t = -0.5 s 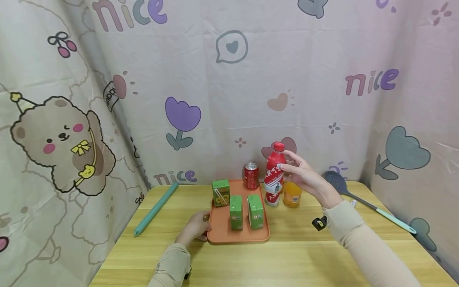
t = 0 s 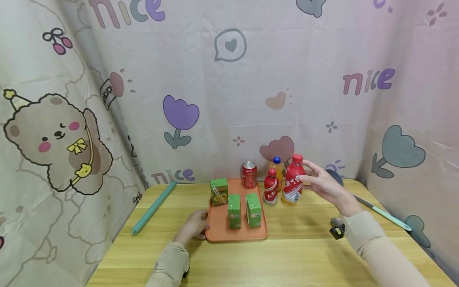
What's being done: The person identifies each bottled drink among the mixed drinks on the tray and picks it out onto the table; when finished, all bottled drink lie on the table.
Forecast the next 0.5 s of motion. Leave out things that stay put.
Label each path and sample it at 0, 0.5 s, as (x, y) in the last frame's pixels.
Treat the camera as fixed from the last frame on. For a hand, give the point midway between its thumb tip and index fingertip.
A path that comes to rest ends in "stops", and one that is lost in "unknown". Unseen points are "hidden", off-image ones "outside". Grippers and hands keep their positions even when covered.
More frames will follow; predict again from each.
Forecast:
large red and white drink bottle: (293, 179) (309, 189)
right hand: (294, 170) (308, 180)

